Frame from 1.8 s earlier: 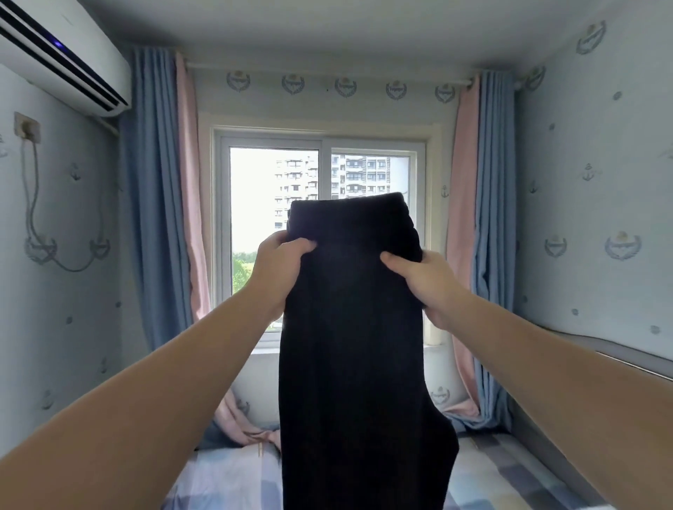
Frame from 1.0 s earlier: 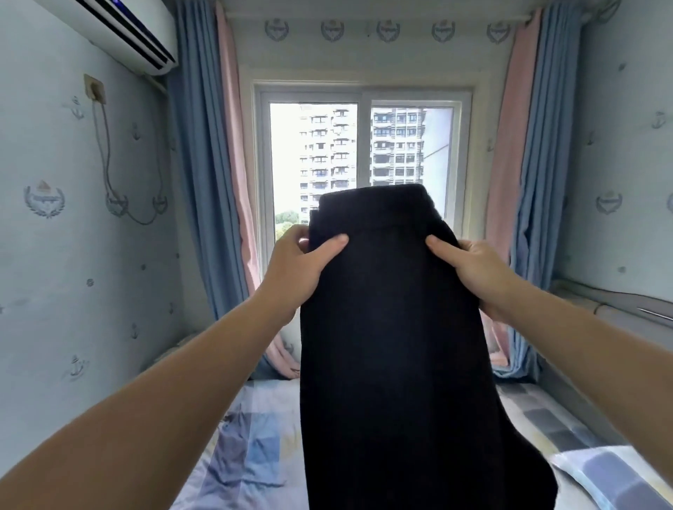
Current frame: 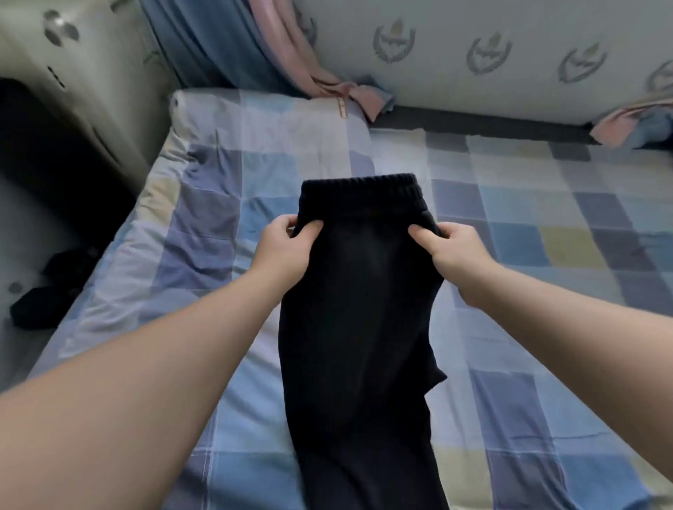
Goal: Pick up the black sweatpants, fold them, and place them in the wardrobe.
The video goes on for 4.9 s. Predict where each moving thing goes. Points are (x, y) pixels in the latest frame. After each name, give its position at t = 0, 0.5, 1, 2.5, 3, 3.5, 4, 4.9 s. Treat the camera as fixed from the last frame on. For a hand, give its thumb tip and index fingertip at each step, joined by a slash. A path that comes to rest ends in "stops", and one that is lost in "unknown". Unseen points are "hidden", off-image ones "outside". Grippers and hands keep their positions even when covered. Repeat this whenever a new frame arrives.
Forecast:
black sweatpants: (360, 347) (357, 398) (357, 398) (372, 507) outside outside outside outside
left hand: (318, 216)/(315, 222) (336, 333)/(312, 307) outside/(345, 477) outside outside unknown
right hand: (410, 224)/(407, 240) (385, 315)/(391, 300) (428, 460)/(427, 411) outside outside unknown

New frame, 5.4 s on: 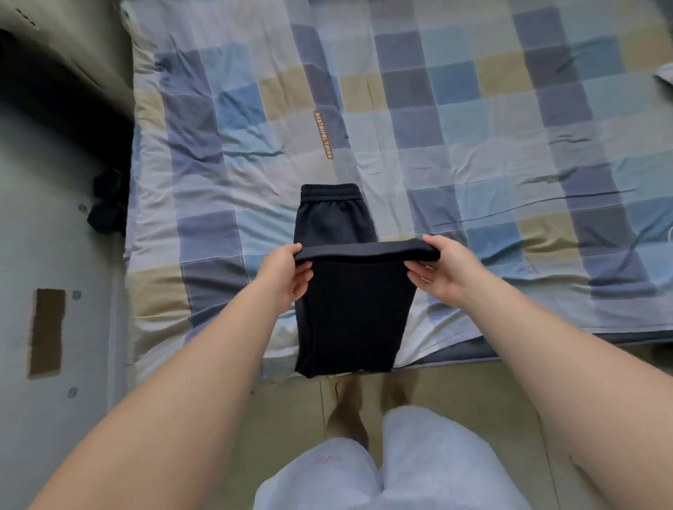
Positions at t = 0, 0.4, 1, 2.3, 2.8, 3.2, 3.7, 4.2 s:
black sweatpants: (349, 289) (346, 269) (340, 259) (345, 275) (353, 303) (352, 277) (357, 251) (352, 245)
left hand: (301, 250)/(305, 254) (303, 192)/(308, 195) (320, 253)/(323, 253) (321, 347)/(322, 352) (329, 367)/(321, 377) (323, 306)/(318, 318) (322, 219)/(325, 230) (344, 242)/(337, 232)
right hand: (418, 242)/(415, 246) (386, 192)/(381, 194) (380, 245)/(371, 251) (395, 343)/(398, 336) (418, 357)/(418, 353) (420, 295)/(422, 298) (407, 231)/(407, 236) (372, 245)/(375, 237)

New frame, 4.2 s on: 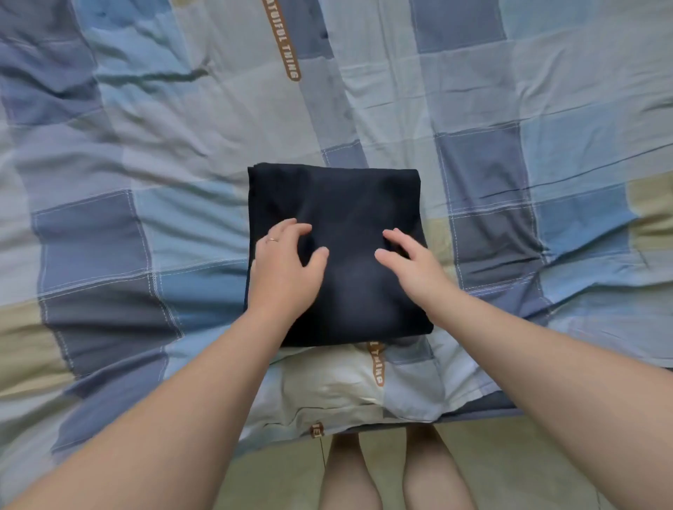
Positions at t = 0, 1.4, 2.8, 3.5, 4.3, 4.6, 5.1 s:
black sweatpants: (339, 252) (378, 357) hidden hidden hidden hidden hidden
left hand: (323, 249)/(310, 227) (342, 328)/(324, 346) unknown
right hand: (376, 249)/(381, 228) (421, 332)/(418, 345) unknown

